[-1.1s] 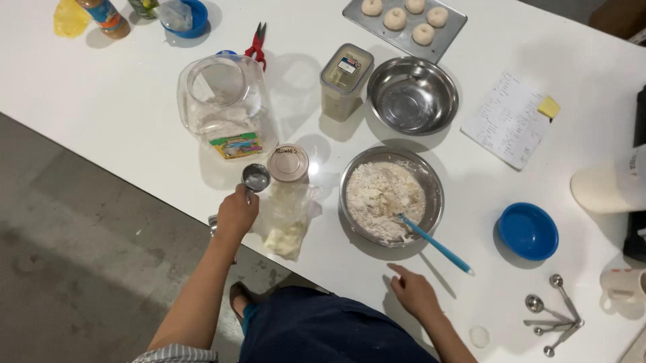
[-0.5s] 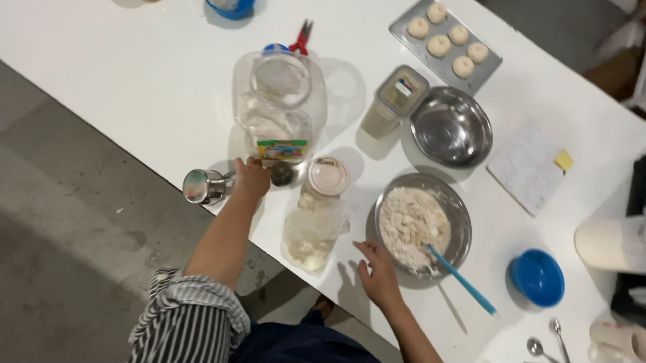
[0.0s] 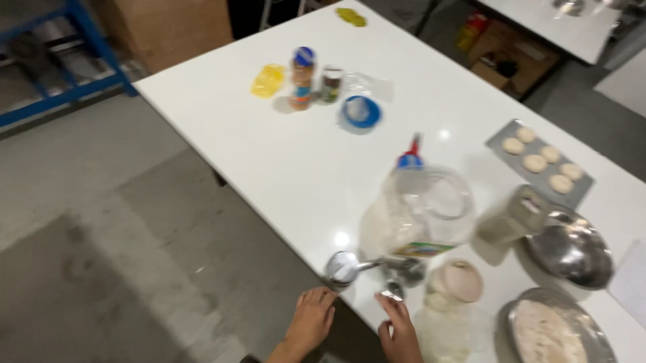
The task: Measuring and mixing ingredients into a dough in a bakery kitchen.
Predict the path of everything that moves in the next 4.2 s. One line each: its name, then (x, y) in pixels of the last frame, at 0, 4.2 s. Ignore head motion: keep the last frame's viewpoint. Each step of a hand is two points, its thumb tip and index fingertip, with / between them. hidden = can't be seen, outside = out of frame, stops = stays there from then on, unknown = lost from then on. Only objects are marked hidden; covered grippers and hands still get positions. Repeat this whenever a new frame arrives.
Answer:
left hand: (328, 304)/(331, 287) outside

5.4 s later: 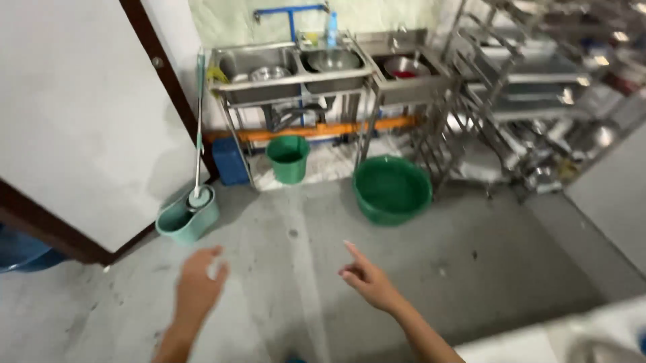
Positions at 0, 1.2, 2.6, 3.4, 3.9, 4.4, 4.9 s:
red rectangular plastic container: (405, 74) (405, 74) (412, 90) (392, 43) (349, 21) (335, 50) (344, 69)
brass tap handle: (329, 10) outside outside outside stops
left hand: (226, 260)/(220, 246) (322, 6)/(319, 2) (325, 6)/outside (325, 5)/outside (327, 60)/(327, 55) (318, 74)/(318, 71) (329, 80)/(326, 77)
right hand: (347, 274)/(349, 243) (357, 82)/(366, 77) (422, 102)/(438, 90) (414, 46)/(426, 28) (354, 28)/(346, 13) (340, 54)/(331, 42) (361, 65)/(367, 50)

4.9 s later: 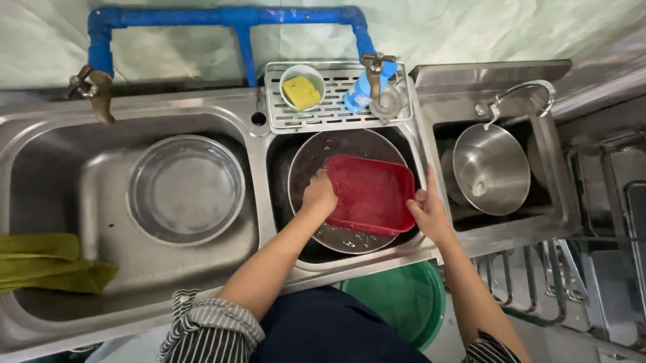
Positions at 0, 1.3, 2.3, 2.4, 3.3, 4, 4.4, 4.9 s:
red rectangular plastic container: (369, 195) (524, 174) (554, 192) (560, 189) (509, 163) (371, 188) (360, 186) (370, 179)
left hand: (329, 192)/(323, 173) (448, 159)/(454, 149) (477, 195)/(478, 199) (480, 196)/(481, 202) (410, 173)/(414, 155) (221, 196)/(213, 182) (205, 210)/(197, 196) (204, 202)/(197, 189)
right hand: (410, 204)/(434, 166) (532, 206)/(582, 179) (571, 196)/(593, 164) (577, 185)/(593, 158) (543, 165)/(607, 142) (389, 173)/(438, 138) (407, 182)/(437, 169) (420, 181)/(425, 170)

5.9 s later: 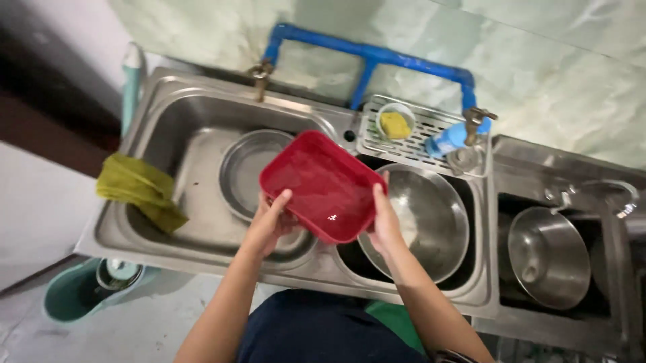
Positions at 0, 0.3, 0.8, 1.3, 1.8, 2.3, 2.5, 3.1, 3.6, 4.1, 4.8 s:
red rectangular plastic container: (322, 187) (246, 170) (210, 162) (199, 159) (192, 160) (195, 160) (201, 157) (223, 153) (172, 152) (356, 205) (443, 226)
left hand: (284, 191)/(282, 183) (211, 192)/(192, 174) (175, 177)/(139, 162) (163, 173)/(130, 161) (154, 172)/(122, 159) (170, 170)/(120, 151) (184, 165)/(130, 145) (224, 157)/(170, 142) (181, 180)/(117, 167) (323, 210)/(299, 197) (352, 223)/(347, 210)
right hand: (379, 185)/(377, 172) (318, 164)/(302, 177) (268, 164)/(267, 169) (265, 149)/(268, 163) (262, 157)/(261, 160) (262, 159)/(257, 165) (263, 179)/(260, 176) (265, 215)/(258, 217) (314, 238)/(307, 225) (402, 227)/(429, 210) (486, 259)/(560, 249)

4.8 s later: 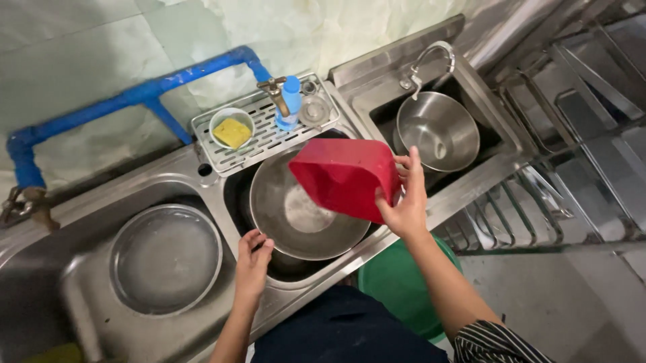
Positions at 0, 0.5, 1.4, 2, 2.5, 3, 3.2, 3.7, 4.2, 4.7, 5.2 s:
red rectangular plastic container: (346, 178) (349, 163) (363, 121) (379, 102) (379, 102) (379, 102) hidden hidden hidden hidden hidden
left hand: (267, 243)/(258, 233) (285, 223)/(263, 199) (265, 253)/(245, 241) (85, 254)/(69, 253) (17, 265)/(26, 247) (249, 219)/(267, 202) outside outside outside unknown
right hand: (378, 193)/(414, 148) (400, 150)/(428, 111) (383, 131)/(414, 131) (355, 209)/(349, 192) (117, 292)/(96, 272) (265, 336)/(275, 314) outside outside outside unknown

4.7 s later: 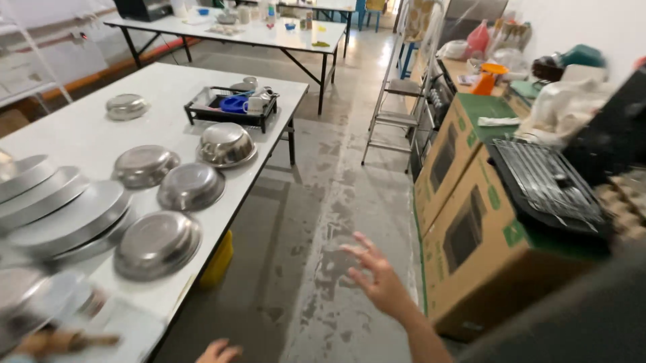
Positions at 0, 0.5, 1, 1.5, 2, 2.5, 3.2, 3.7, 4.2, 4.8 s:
right hand: (352, 272)/(346, 250) (415, 178)/(414, 171) (362, 75)/(362, 69) (389, 72)/(390, 71) (353, 24)/(352, 20) (367, 13)/(367, 9) outside (378, 10)/(377, 9) (351, 2)/(348, 2) outside/(322, 1)

